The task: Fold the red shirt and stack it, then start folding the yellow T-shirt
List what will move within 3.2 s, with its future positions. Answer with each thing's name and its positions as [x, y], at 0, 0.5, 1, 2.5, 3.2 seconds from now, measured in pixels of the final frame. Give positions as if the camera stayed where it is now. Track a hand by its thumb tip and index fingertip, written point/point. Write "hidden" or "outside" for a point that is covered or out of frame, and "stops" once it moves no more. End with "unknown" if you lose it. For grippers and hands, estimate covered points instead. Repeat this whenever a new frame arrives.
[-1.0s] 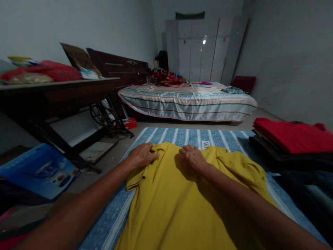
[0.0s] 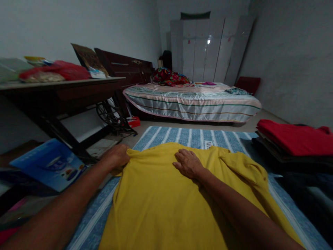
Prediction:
yellow T-shirt: [174, 201] [175, 201] [174, 200] [190, 196] [191, 196]
left hand: [126, 159]/[127, 158] [146, 149]/[147, 146] [144, 141]/[145, 140] [181, 152]/[177, 145] [181, 152]/[177, 145]

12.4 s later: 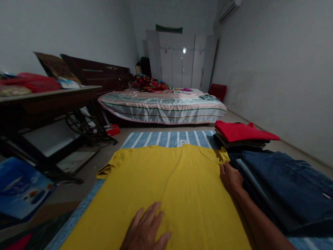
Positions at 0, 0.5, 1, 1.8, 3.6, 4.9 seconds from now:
yellow T-shirt: [162, 198] [167, 191] [168, 187] [168, 188] [163, 194] [159, 209]
left hand: [164, 233]/[166, 215] [180, 181]/[177, 170] [193, 170]/[187, 160] [190, 152]/[191, 152] unknown
right hand: [222, 166]/[222, 170] [221, 169]/[222, 171] [223, 167]/[223, 169] [223, 167]/[223, 169] [222, 165]/[219, 168] [209, 208]/[210, 192]

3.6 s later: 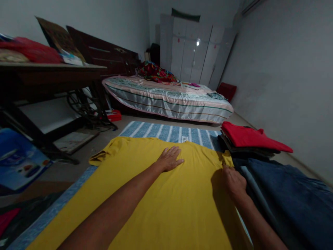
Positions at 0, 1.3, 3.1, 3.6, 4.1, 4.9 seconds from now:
yellow T-shirt: [157, 192] [150, 208] outside stops
right hand: [224, 170]/[220, 172] [204, 214]/[207, 196] unknown

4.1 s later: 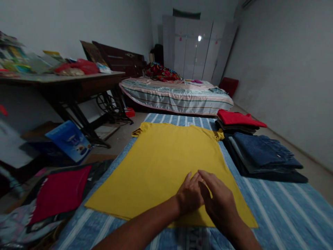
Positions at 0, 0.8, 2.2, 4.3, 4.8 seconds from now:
left hand: [208, 198]/[209, 182] [210, 218]/[206, 193] [152, 183]/[146, 170] [148, 191]/[142, 177] [148, 189]/[142, 176]
right hand: [205, 187]/[199, 175] [210, 212]/[213, 196] [193, 222]/[198, 203] unknown

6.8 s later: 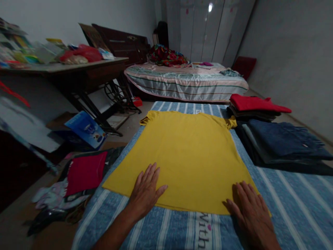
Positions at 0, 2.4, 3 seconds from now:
left hand: [164, 185]/[158, 170] [172, 136]/[169, 130] [176, 132]/[173, 127]
right hand: [228, 202]/[235, 186] [200, 155]/[199, 146] [186, 145]/[183, 138]

